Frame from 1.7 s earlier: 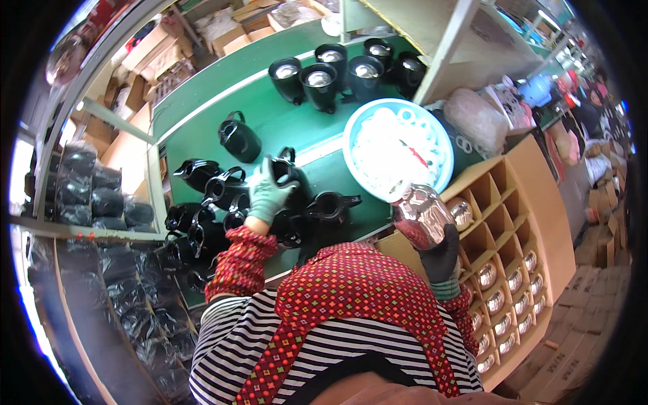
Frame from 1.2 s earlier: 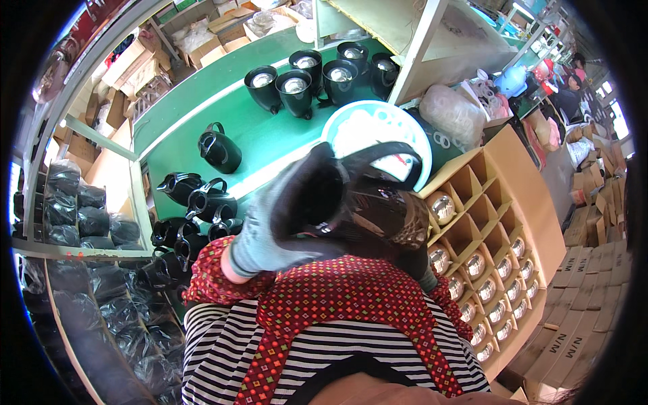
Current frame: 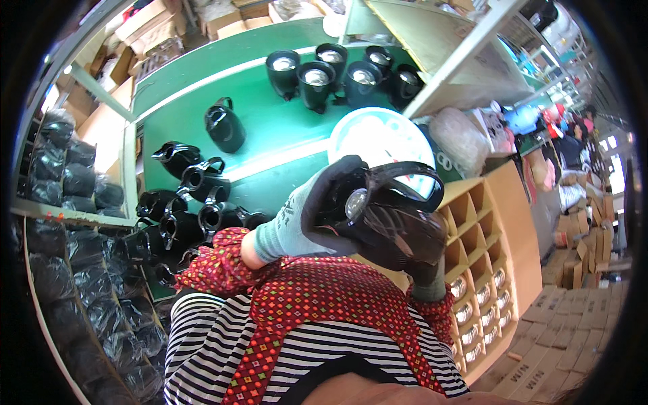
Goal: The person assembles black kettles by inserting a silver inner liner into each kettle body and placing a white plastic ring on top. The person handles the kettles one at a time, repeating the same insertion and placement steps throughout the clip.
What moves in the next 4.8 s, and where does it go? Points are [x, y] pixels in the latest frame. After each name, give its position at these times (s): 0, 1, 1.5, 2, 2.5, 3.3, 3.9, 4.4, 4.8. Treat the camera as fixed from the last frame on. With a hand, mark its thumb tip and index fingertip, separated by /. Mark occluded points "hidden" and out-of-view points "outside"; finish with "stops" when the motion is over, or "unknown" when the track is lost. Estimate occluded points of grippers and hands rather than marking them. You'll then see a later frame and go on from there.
black kettle body: [390, 218] [273, 95] [281, 92] stops
silver inner liner: [383, 217] [273, 95] [280, 87] stops
silver inner liner: [458, 289] [458, 289] [458, 289] [459, 281] [460, 282] [436, 229] [420, 218] [390, 212] [398, 218]
white plastic ring: hidden hidden hidden hidden hidden [382, 180] [384, 190] [379, 187] [390, 201]
left hand: [351, 253]/[352, 162] [282, 214]/[274, 193] [267, 212]/[266, 194] [264, 194]/[266, 187] [363, 188]/[364, 172] [376, 179]/[385, 165] [379, 216]/[397, 169] [316, 159]/[299, 114] [241, 123]/[223, 116]
right hand: [402, 235]/[401, 212] [276, 120]/[270, 107] [281, 151]/[289, 126] [448, 284]/[465, 273] [445, 291]/[470, 274] [443, 258]/[466, 226] [424, 237]/[427, 208] [385, 237]/[395, 208] [427, 238]/[399, 213]

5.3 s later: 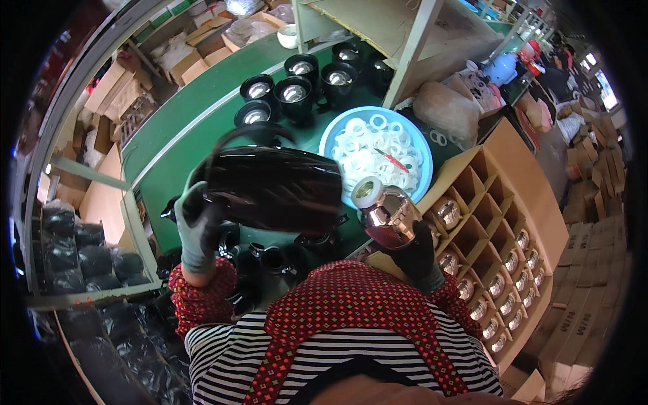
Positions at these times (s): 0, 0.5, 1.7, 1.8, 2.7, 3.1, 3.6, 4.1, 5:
black kettle body: [271, 189] [395, 233] [366, 223] [335, 214] [227, 130] stops
silver inner liner: [387, 214] [411, 243] hidden hidden [222, 129] [223, 122] stops
silver inner liner: [510, 260] [510, 260] [510, 260] [510, 260] [510, 260] [510, 260] [510, 260] [512, 263] [524, 263]
left hand: [221, 203]/[221, 175] [395, 281]/[379, 196] [328, 251]/[288, 193] [282, 234]/[267, 198] [301, 246]/[288, 227] [297, 248]/[287, 231] [262, 234]/[261, 230] [282, 196]/[282, 187] [347, 174]/[348, 167]
right hand: [413, 228]/[390, 212] [402, 257]/[389, 231] [397, 228]/[388, 199] [398, 227]/[388, 197] [234, 145]/[223, 134] [234, 167]/[228, 144] [452, 229]/[469, 215] [501, 268]/[518, 253] [533, 280]/[540, 268]

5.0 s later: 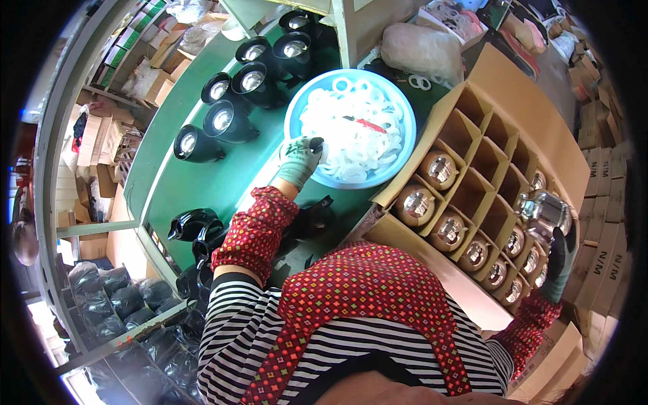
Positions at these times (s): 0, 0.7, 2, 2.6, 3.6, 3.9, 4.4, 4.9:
black kettle body: [314, 219] hidden [282, 222] [337, 241] [336, 235] [318, 206] [188, 188] [211, 161]
silver inner liner: [544, 212] [369, 228] [402, 205] [366, 243] [292, 261] [264, 230] [180, 191] [208, 164]
white plastic ring: [322, 149] [321, 204] [377, 178] [364, 192] [332, 227] [291, 210] hidden hidden
left hand: [322, 150]/[322, 143] [313, 213]/[318, 172] [286, 238]/[249, 198] [328, 311]/[262, 226] [324, 302]/[257, 221] [284, 271]/[224, 202] [220, 216]/[207, 204] [260, 229]/[244, 213]
right hand: [557, 232]/[564, 216] [409, 219]/[439, 160] [447, 188]/[415, 173] [367, 240]/[363, 204] [370, 216]/[361, 187] [377, 189]/[371, 162] [215, 218]/[201, 209] [238, 175]/[219, 170]

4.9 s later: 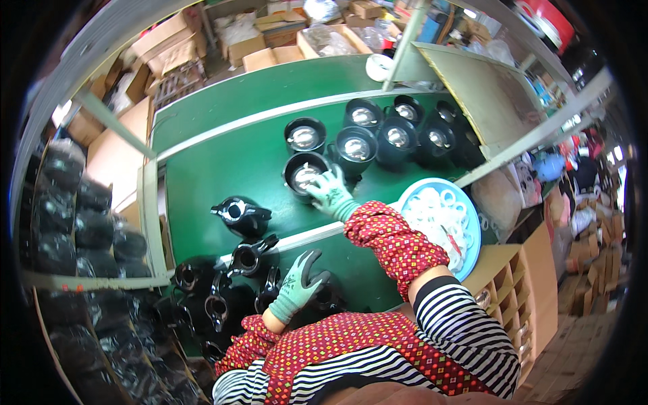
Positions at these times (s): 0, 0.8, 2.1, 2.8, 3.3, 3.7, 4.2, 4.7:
black kettle body: [307, 175] [325, 178] stops
silver inner liner: [307, 177] [325, 176] stops
silver inner liner: hidden [505, 305] [518, 314] [514, 296] [510, 293] [509, 284] [527, 318] [490, 317]
white plastic ring: hidden hidden [422, 242] [466, 255] [470, 255] [474, 250] [481, 266] hidden
left hand: [326, 279]/[317, 252] [372, 280]/[375, 253] [428, 240]/[416, 235] [461, 271]/[458, 264] [466, 258]/[467, 251] [473, 252]/[482, 237] [486, 255]/[498, 249] [463, 303]/[486, 266]
right hand: [313, 205]/[302, 188] [471, 312]/[486, 297] [477, 327]/[507, 296] [480, 296]/[506, 274] [489, 296]/[498, 277] [491, 291]/[493, 270] [461, 317]/[503, 296] [458, 313]/[475, 294]

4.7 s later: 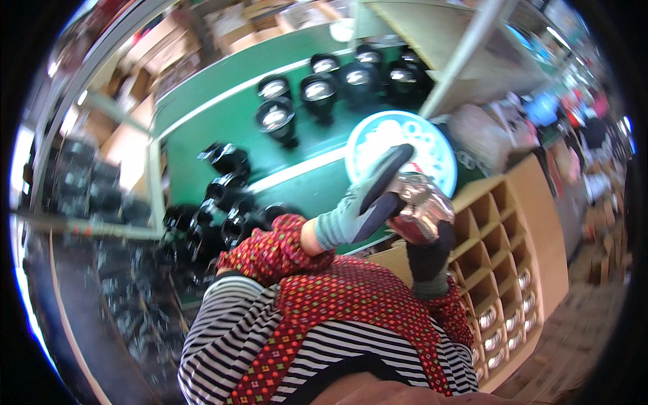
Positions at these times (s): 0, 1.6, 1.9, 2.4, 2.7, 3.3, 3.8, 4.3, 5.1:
black kettle body: [277, 215] [401, 239] [398, 235] [379, 212] [303, 170] [240, 102] [249, 112] stops
black kettle body: [226, 159] [226, 159] [226, 159] [226, 159] [226, 159] [234, 159] [241, 162] [244, 143] [330, 209]
silver inner liner: [418, 208] [394, 237] [384, 237] [345, 191] [325, 168] [233, 99] [247, 110] stops
left hand: [390, 199]/[404, 151] [388, 293]/[397, 190] [387, 291]/[389, 185] [327, 239]/[306, 163] [238, 180]/[265, 158] [245, 168]/[225, 134] [246, 172]/[231, 141] [237, 163]/[228, 114] [341, 204]/[350, 172]
right hand: [412, 229]/[432, 209] [372, 272]/[395, 225] [378, 271]/[400, 223] [427, 232]/[414, 200] [326, 220]/[332, 204] [245, 119]/[231, 107] [249, 135]/[245, 118] [337, 205]/[346, 182] [474, 319]/[504, 313]

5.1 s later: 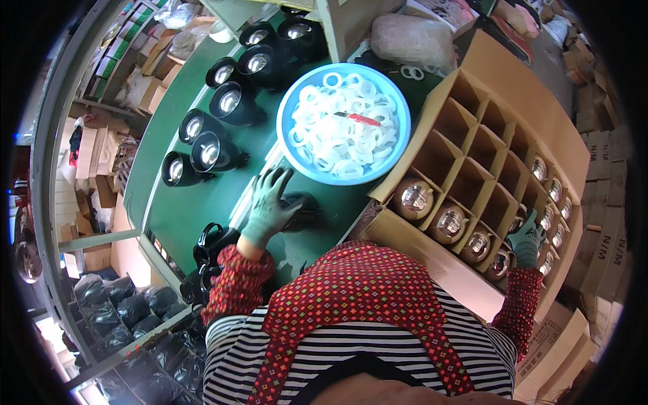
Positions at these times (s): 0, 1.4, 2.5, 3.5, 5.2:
black kettle body: [297, 212] [265, 234] [254, 209] [374, 250] [208, 187]
silver inner liner: [519, 222] [362, 243] [392, 200] [337, 286] [198, 185]
white plastic ring: hidden [313, 220] [367, 172] [358, 252] hidden
left hand: [303, 202]/[292, 168] [309, 216]/[317, 185] [255, 232]/[204, 197] [357, 319]/[325, 251] [213, 195]/[207, 187]
right hand: [506, 232]/[534, 212] [397, 255]/[425, 167] [424, 202]/[405, 185] [387, 221]/[369, 201] [319, 233]/[309, 213]

